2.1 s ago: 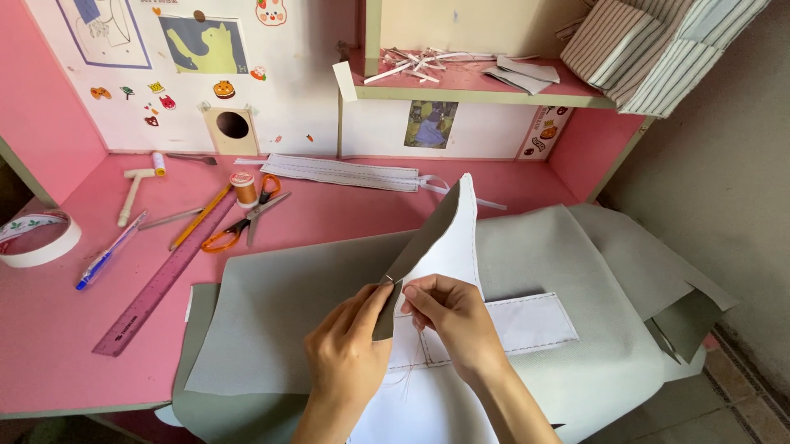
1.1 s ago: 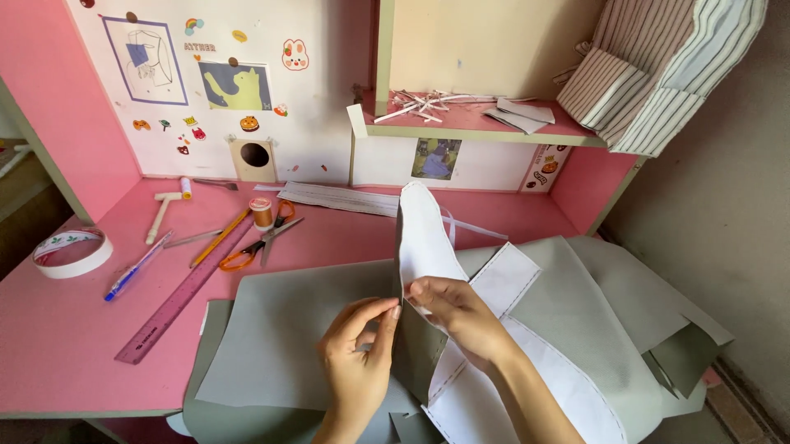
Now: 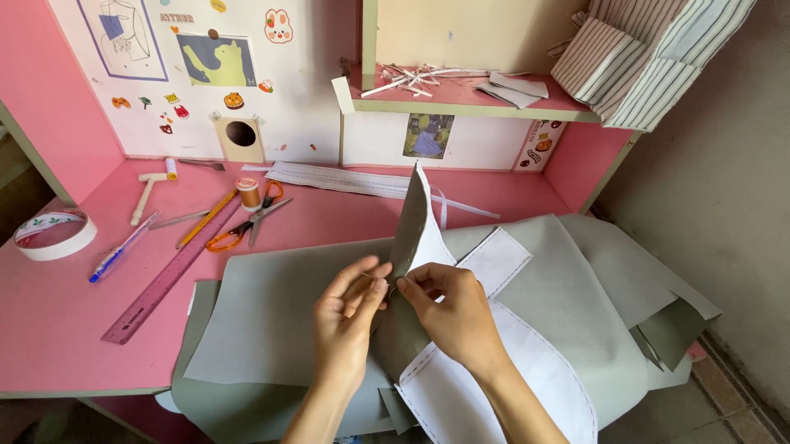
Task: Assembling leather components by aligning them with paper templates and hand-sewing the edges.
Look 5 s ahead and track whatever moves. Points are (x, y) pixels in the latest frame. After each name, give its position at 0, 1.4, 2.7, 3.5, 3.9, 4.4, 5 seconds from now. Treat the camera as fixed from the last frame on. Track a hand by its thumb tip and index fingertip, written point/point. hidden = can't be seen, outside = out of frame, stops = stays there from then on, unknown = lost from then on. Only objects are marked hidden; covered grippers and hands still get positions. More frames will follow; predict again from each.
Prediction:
sewing needle with thread: (384, 281) (192, 228) (387, 284) (389, 280) (387, 281) (379, 279) (372, 279)
left hand: (380, 284)/(375, 261) (196, 244)/(214, 230) (371, 285)/(378, 281) (372, 283)/(382, 280) (370, 281)/(375, 292) (363, 284)/(370, 281) (356, 290)/(368, 278)
right hand: (402, 282)/(399, 295) (442, 275)/(437, 290) (405, 271)/(416, 307) (401, 269)/(392, 285) (400, 270)/(388, 289) (400, 295)/(374, 281) (400, 283)/(374, 277)

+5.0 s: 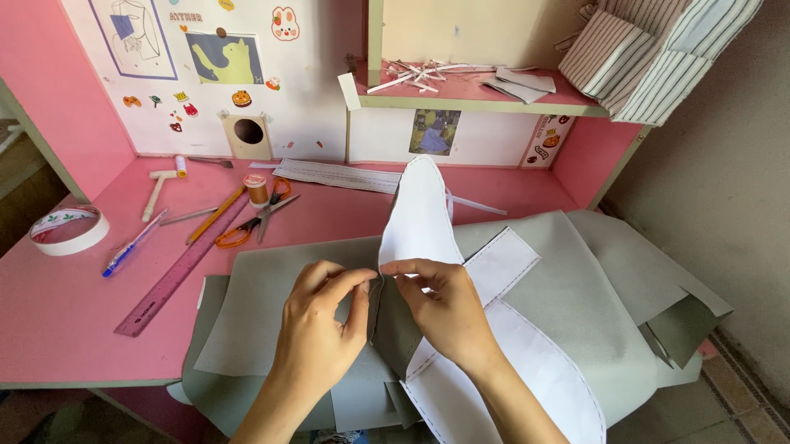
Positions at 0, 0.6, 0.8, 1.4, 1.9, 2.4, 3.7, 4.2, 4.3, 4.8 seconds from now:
grey leather piece with white paper templates: (454, 321) (452, 322) (452, 322) (452, 324) (452, 324) (449, 324) (448, 327) (446, 330) (447, 332) (450, 341)
sewing needle with thread: (378, 275) (377, 275) (376, 274) (380, 275) (388, 277) (388, 276) (390, 277) (399, 281) (404, 283) (397, 310)
left hand: (362, 286)/(373, 274) (360, 280)/(370, 272) (359, 281)/(368, 274) (361, 278)/(370, 274) (374, 281)/(381, 275) (373, 282)/(380, 276) (381, 280)/(381, 283) (382, 290)/(397, 277) (390, 292)/(405, 278) (392, 323)/(398, 291)
right hand: (405, 279)/(380, 273) (405, 276)/(381, 272) (407, 277)/(380, 273) (397, 284)/(378, 269) (398, 259)/(401, 283) (397, 258)/(404, 285) (404, 265)/(393, 277) (415, 260)/(422, 286) (418, 265)/(414, 284) (427, 279)/(421, 298)

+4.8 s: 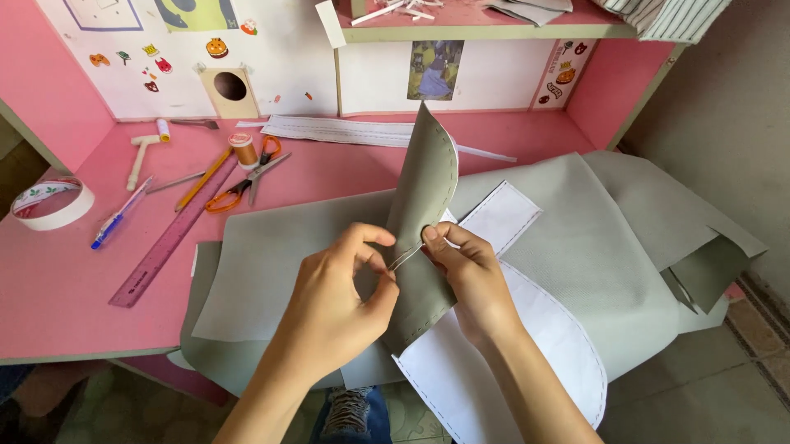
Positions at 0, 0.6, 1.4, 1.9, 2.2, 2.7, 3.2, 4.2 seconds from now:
sewing needle with thread: (393, 265) (383, 257) (388, 250) (388, 251) (391, 247) (384, 246) (383, 252) (394, 251)
left hand: (388, 279)/(393, 245) (361, 260)/(377, 256) (369, 249)/(377, 247) (368, 248)/(376, 252) (368, 246)/(372, 265) (366, 242)/(372, 245) (368, 247)/(371, 253) (361, 244)/(377, 246)
right hand: (426, 230)/(421, 251) (412, 233)/(414, 246) (409, 232)/(411, 249) (408, 230)/(410, 248) (407, 227)/(409, 250) (396, 243)/(393, 236) (392, 260)/(387, 249) (405, 258)/(397, 245)

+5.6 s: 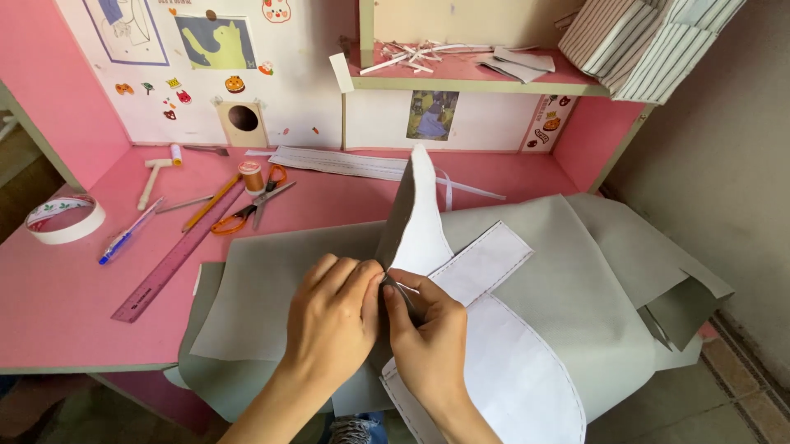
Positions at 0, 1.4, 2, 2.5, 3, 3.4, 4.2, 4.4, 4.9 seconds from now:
grey leather piece with white paper templates: (438, 318) (416, 280) (399, 274) (401, 280) (399, 279) (395, 277) (398, 280) stops
sewing needle with thread: (402, 285) (392, 252) (400, 210) (446, 306) (476, 259) (369, 214) (376, 214) (380, 209) (375, 216)
left hand: (372, 271)/(377, 281) (362, 206)/(356, 202) (359, 203)/(357, 223) (357, 206)/(356, 222) (366, 207)/(365, 203) (362, 211)/(367, 214) (355, 212)/(357, 233) (348, 209)/(350, 238) (344, 206)/(352, 238)
right hand: (389, 291)/(381, 280) (402, 250)/(396, 267) (407, 206)/(409, 225) (441, 303)/(448, 317) (476, 272)/(471, 261) (378, 222)/(368, 222) (387, 216)/(379, 214) (389, 219)/(382, 208) (384, 217)/(379, 218)

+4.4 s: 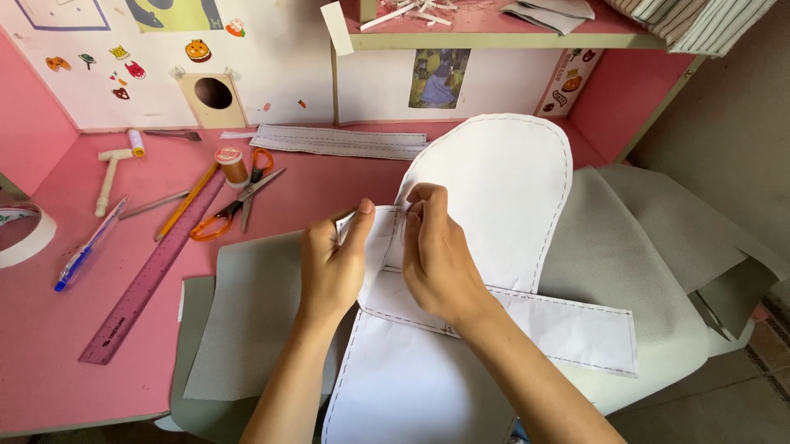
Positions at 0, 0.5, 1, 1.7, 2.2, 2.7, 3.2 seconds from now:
sewing needle with thread: (406, 210) (399, 218) (389, 218) (445, 260) (440, 216) (547, 200) (453, 317)
left hand: (364, 211)/(370, 247) (360, 209)/(373, 247) (351, 215)/(373, 197) (378, 218)/(380, 244) (371, 216)/(378, 229) (371, 217)/(376, 242) (356, 208)/(342, 260)
right hand: (419, 221)/(409, 209) (411, 218)/(404, 220) (394, 221)/(399, 219) (461, 276)/(442, 251) (437, 236)/(442, 209) (565, 198)/(540, 194) (447, 335)/(450, 359)

